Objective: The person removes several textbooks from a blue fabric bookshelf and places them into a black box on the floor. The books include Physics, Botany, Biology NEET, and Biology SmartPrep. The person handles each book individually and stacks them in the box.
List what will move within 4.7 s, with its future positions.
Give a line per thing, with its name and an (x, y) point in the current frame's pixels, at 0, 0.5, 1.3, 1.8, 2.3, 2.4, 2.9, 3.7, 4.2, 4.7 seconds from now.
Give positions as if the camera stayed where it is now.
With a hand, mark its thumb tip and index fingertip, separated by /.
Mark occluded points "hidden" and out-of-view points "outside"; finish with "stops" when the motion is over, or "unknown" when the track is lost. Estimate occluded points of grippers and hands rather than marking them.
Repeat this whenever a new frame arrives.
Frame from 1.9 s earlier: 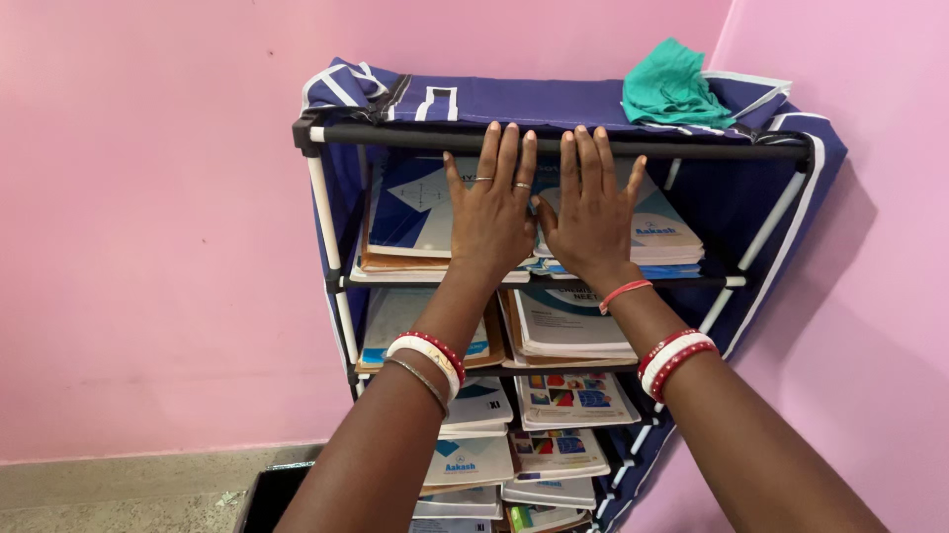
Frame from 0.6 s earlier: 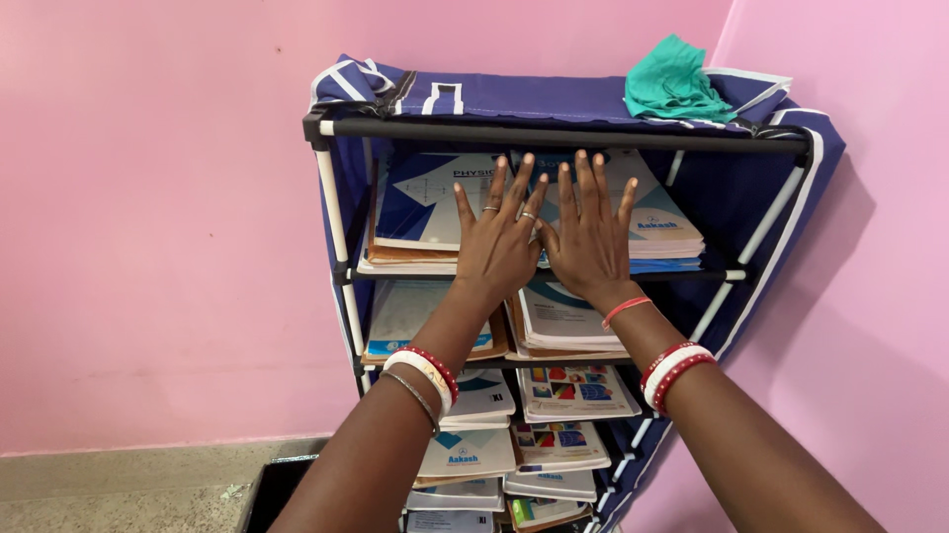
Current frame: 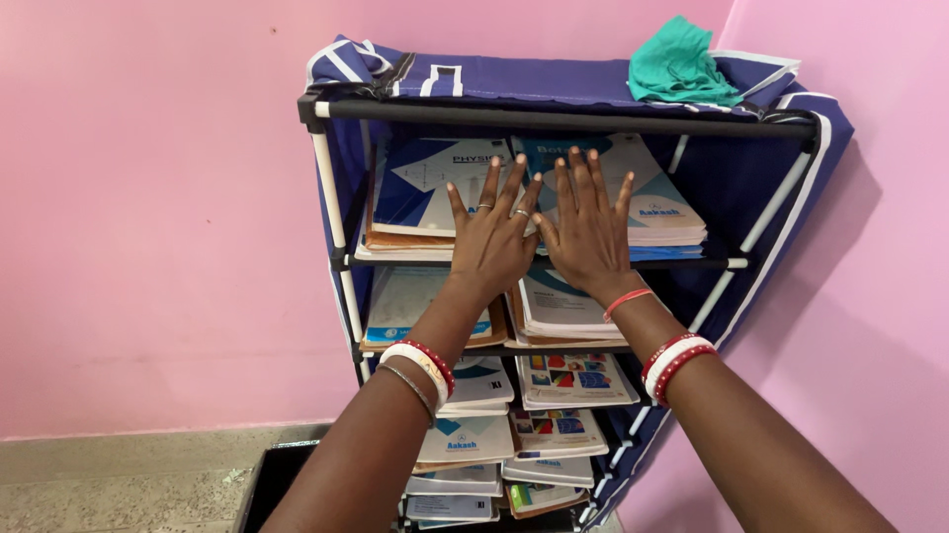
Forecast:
navy and white Physics textbook: (446, 185) (446, 185) (446, 185) (446, 185) (446, 185) (446, 185) (446, 185) (444, 184) (446, 187) (448, 211)
left hand: (534, 232)/(540, 177) (531, 236)/(533, 184) (515, 242)/(507, 192) (488, 237)/(477, 189) (463, 233)/(450, 192) (460, 232)/(442, 194) (452, 234)/(438, 211) (451, 228)/(430, 214) (430, 196)/(422, 207) (421, 218)/(412, 207)
right hand: (536, 217)/(560, 162) (533, 221)/(558, 167) (522, 229)/(546, 176) (504, 228)/(528, 178) (490, 224)/(507, 185) (487, 224)/(505, 186) (467, 235)/(479, 203) (485, 231)/(473, 213) (478, 235)/(472, 219) (483, 267)/(479, 247)

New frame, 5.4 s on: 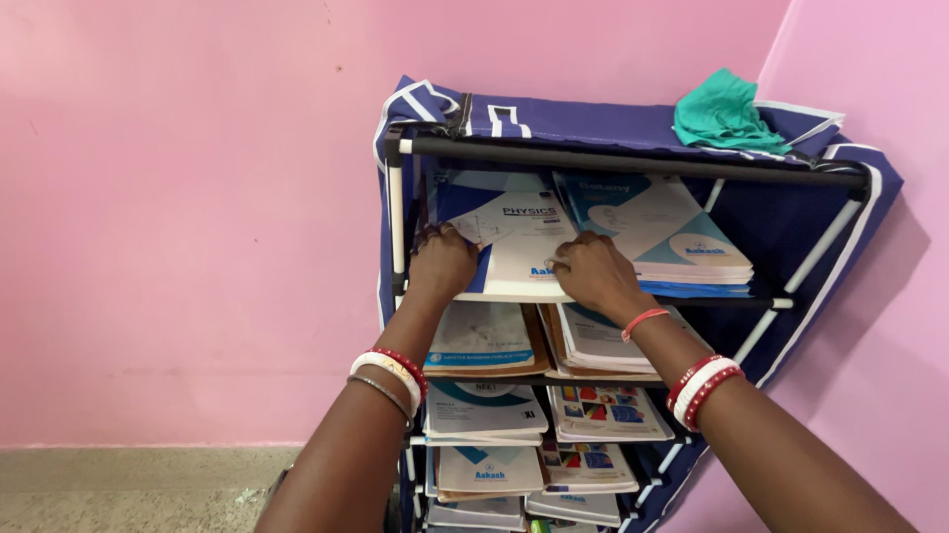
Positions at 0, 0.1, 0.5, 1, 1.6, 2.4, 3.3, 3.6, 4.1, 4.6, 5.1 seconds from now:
navy and white Physics textbook: (506, 240) (506, 237) (507, 237) (509, 244) (510, 260) (520, 258) (518, 266) (518, 269) (521, 273) (525, 280) (539, 293)
left hand: (479, 244)/(439, 223) (481, 247)/(445, 228) (482, 246)/(449, 225) (479, 239)/(442, 225) (480, 242)/(437, 236) (482, 250)/(429, 241) (474, 246)/(435, 252) (477, 250)/(431, 249) (476, 263)/(431, 254) (482, 270)/(434, 250) (495, 281)/(453, 277)
right hand: (554, 266)/(559, 254) (554, 263)/(570, 258) (554, 260)/(582, 256) (566, 261)/(579, 259) (571, 283)/(588, 259) (559, 255)/(578, 264) (558, 265)/(575, 257) (557, 265)/(584, 256) (561, 258)/(590, 258) (570, 265)/(605, 257) (585, 285)/(612, 287)

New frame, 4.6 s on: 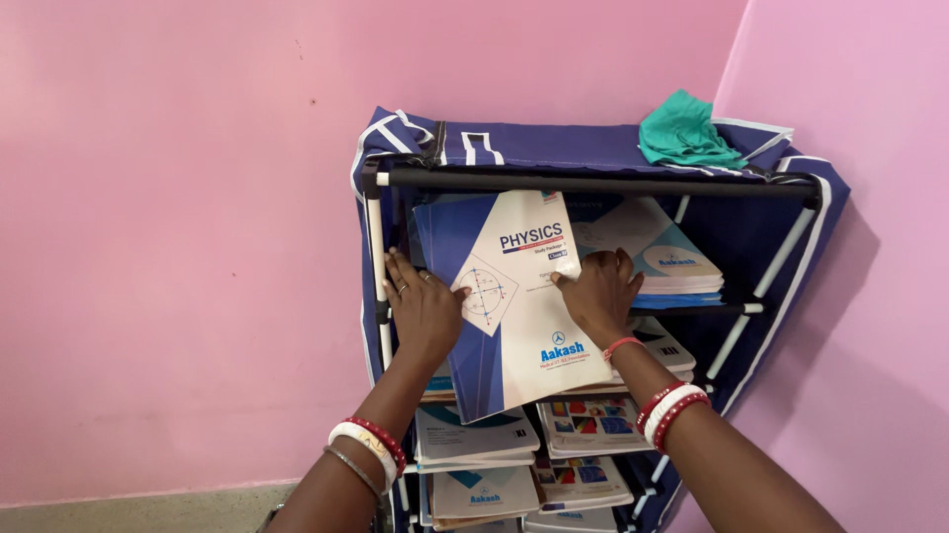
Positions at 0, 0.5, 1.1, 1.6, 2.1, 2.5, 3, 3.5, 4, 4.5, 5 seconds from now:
navy and white Physics textbook: (512, 296) (527, 309) (565, 333) (556, 361) (468, 385) (425, 409) (411, 417) (365, 435) (326, 437) (301, 458) (313, 481)
left hand: (468, 288)/(420, 271) (482, 299)/(440, 297) (506, 322)/(458, 312) (500, 343)/(449, 336) (430, 370)/(379, 353) (394, 393)/(347, 384) (373, 412)/(323, 414) (328, 434)/(280, 456) (304, 438)/(259, 459) (284, 464)/(239, 476) (291, 487)/(254, 497)
right hand: (553, 279)/(587, 269) (569, 297)/(595, 298) (603, 314)/(629, 313) (596, 334)/(625, 340) (527, 363)/(556, 364) (485, 390)/(513, 381) (461, 396)/(489, 386) (414, 412)/(441, 393) (385, 424)/(407, 402) (360, 450)/(384, 439) (364, 477)/(386, 465)

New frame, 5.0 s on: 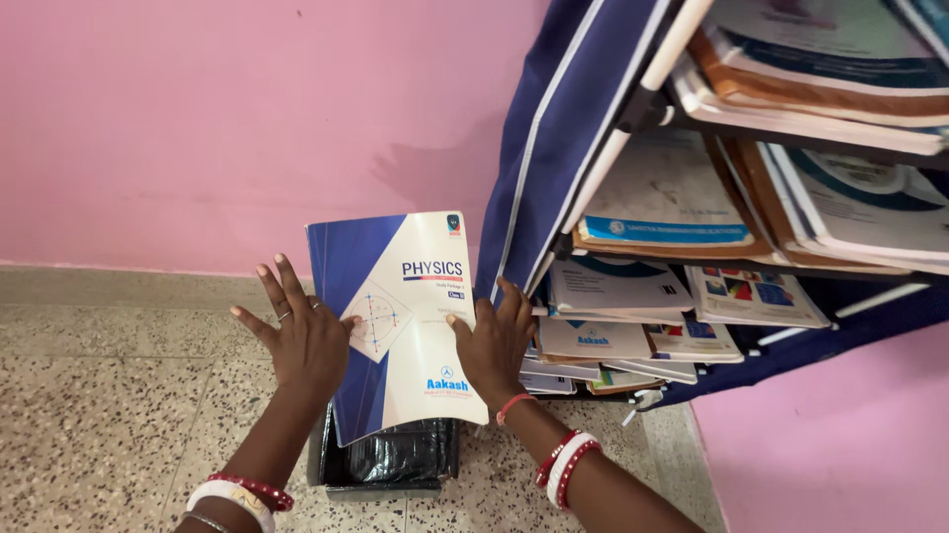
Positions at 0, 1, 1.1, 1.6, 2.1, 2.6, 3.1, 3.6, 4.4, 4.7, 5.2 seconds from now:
navy and white Physics textbook: (397, 323) (398, 370) (402, 371) (403, 382) (406, 385) (408, 389) (397, 404) stops
left hand: (357, 318)/(310, 322) (365, 363)/(337, 369) (370, 367)/(343, 371) (375, 376)/(352, 378) (380, 378)/(362, 382) (376, 382)/(361, 389) (419, 384)/(406, 352) (433, 383)/(416, 348) (483, 369)/(470, 319) (517, 373)/(509, 309) (588, 352)/(599, 270)
right hand: (450, 320)/(476, 311) (435, 370)/(454, 361) (435, 373)/(453, 366) (434, 379)/(449, 372) (434, 380)/(445, 379) (433, 380)/(444, 380) (430, 378)/(442, 358) (446, 372)/(458, 345) (488, 362)/(499, 326) (519, 342)/(538, 301) (609, 310)/(646, 260)

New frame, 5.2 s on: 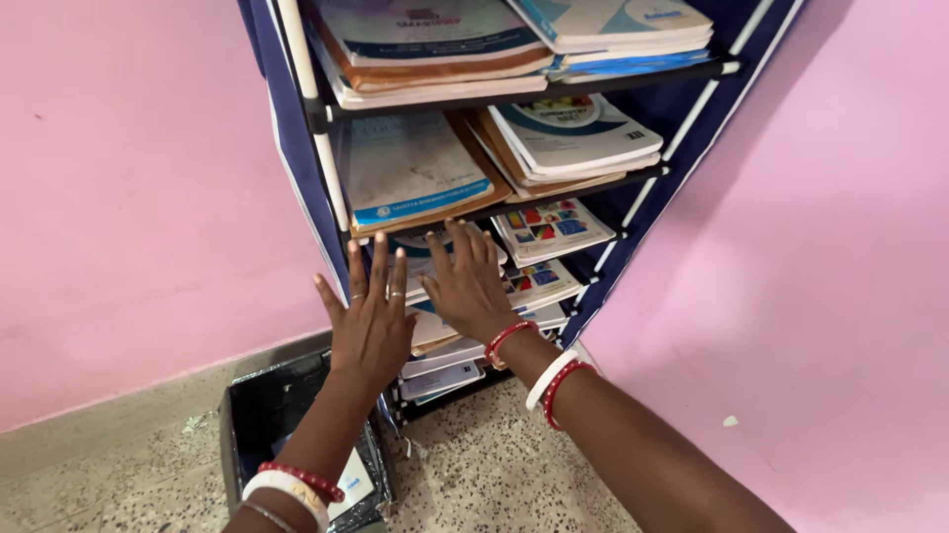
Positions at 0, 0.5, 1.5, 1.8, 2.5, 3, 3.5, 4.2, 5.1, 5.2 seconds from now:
left hand: (417, 317)/(398, 254) (442, 251)/(424, 162) (512, 41)/outside outside outside (471, 33)/outside (485, 76)/(477, 5) (546, 31)/(511, 19) (548, 41)/(502, 36) (548, 43)/(501, 36)
right hand: (423, 281)/(434, 235) (451, 208)/(474, 158) (570, 32)/outside outside (577, 0)/outside (530, 20)/outside (549, 55)/(560, 32) (621, 46)/(627, 29) (624, 40)/(645, 20) (618, 39)/(641, 36)

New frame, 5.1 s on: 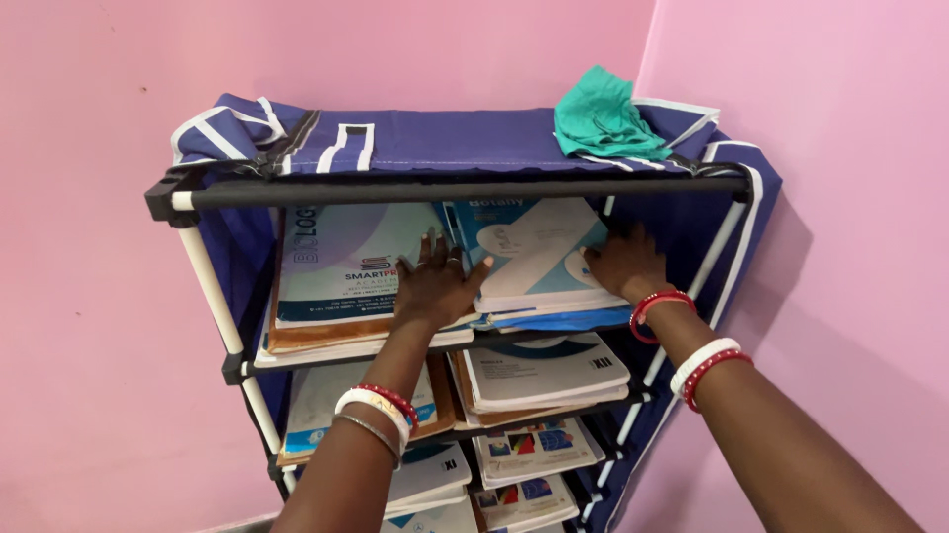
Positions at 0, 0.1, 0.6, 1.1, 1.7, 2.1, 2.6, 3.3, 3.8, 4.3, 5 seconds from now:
teal and white Botany textbook: (540, 249) (540, 249) (538, 250) (529, 258) (525, 266) (525, 267) (534, 280) (539, 303) (525, 316) (518, 322) (491, 350)
left hand: (489, 264)/(458, 245) (489, 265)/(457, 246) (488, 261)/(462, 261) (470, 244)/(453, 266) (464, 235)/(432, 235) (471, 263)/(440, 262) (474, 272)/(437, 258) (466, 301)/(420, 295) (466, 314)/(422, 312) (462, 321)/(434, 307) (440, 336)/(412, 342)
right hand: (583, 249)/(609, 226) (577, 248)/(609, 238) (568, 255)/(614, 244) (566, 274)/(613, 253) (571, 292)/(611, 271) (577, 292)/(613, 284) (593, 286)/(614, 293) (582, 303)/(598, 300) (571, 299)/(591, 300) (561, 304)/(590, 315) (558, 332)/(602, 346)

